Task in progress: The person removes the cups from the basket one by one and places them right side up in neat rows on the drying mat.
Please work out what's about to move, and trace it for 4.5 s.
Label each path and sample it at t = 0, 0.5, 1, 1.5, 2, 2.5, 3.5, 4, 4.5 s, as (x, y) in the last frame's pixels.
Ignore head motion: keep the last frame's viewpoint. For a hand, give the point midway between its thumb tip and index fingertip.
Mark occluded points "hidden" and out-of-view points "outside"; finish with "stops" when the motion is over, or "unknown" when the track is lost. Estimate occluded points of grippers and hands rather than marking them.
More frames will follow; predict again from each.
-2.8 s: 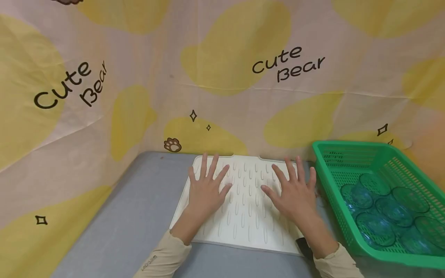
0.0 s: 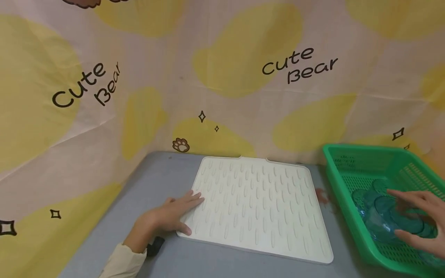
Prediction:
clear blue cup: (387, 219) (381, 211) (366, 208) (324, 204) (289, 197) (263, 194) (239, 180) (231, 175) (227, 174)
right hand: (386, 211) (379, 203) (361, 202) (318, 201) (281, 196) (258, 192) (235, 177) (227, 172) (224, 170)

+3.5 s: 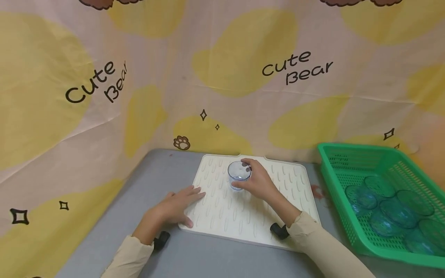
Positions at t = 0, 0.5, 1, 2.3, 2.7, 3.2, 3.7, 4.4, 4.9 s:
clear blue cup: (239, 175) (231, 171) stops
right hand: (235, 173) (227, 168) (224, 167) (269, 184) (295, 193) (323, 190) (353, 193) (358, 202) (362, 207)

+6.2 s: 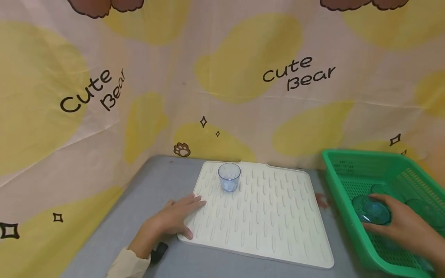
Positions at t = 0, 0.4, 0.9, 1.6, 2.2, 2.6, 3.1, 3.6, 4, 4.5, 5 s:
clear blue cup: (370, 212) (371, 212) (372, 211) (377, 210) (377, 208) (376, 206) (375, 201) (378, 200) (372, 199) (346, 203) (320, 204)
right hand: (363, 210) (365, 208) (366, 206) (369, 203) (371, 199) (369, 197) (369, 192) (370, 191) (368, 192) (342, 196) (313, 199)

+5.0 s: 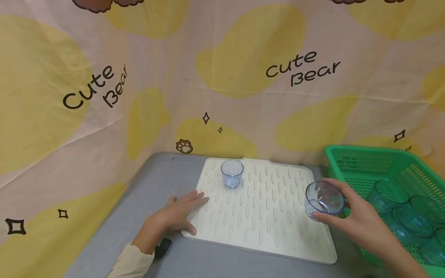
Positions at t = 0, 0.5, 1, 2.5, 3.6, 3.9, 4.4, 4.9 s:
clear blue cup: (323, 201) (304, 196) (287, 190) (260, 178) (257, 176) stops
right hand: (317, 196) (296, 191) (279, 184) (256, 172) (256, 170) (261, 171) (274, 180) (308, 192)

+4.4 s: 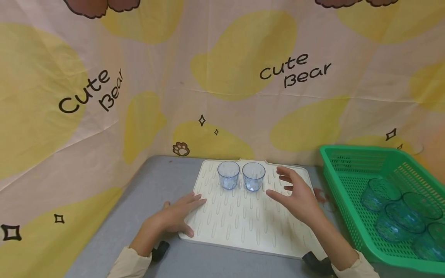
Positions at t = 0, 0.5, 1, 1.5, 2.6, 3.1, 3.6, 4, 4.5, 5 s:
clear blue cup: (400, 222) (400, 222) (400, 222) (400, 222) (390, 220) (386, 220) (382, 220) (381, 219) (381, 215) (382, 211)
right hand: (270, 180) (304, 191) (352, 196) (382, 198) unknown

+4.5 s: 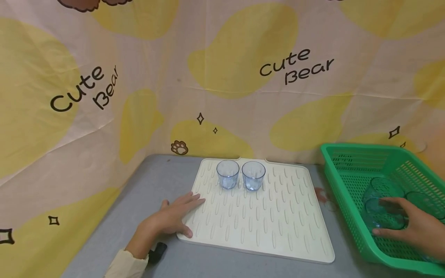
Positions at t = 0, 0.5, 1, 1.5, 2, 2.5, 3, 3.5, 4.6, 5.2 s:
clear blue cup: (384, 216) (385, 212) (386, 211) (386, 209) (385, 208) (387, 206) (384, 205) (375, 209) (343, 209) (315, 203)
right hand: (376, 213) (378, 206) (381, 204) (381, 203) (378, 202) (379, 199) (375, 198) (366, 203) (335, 206) (307, 198)

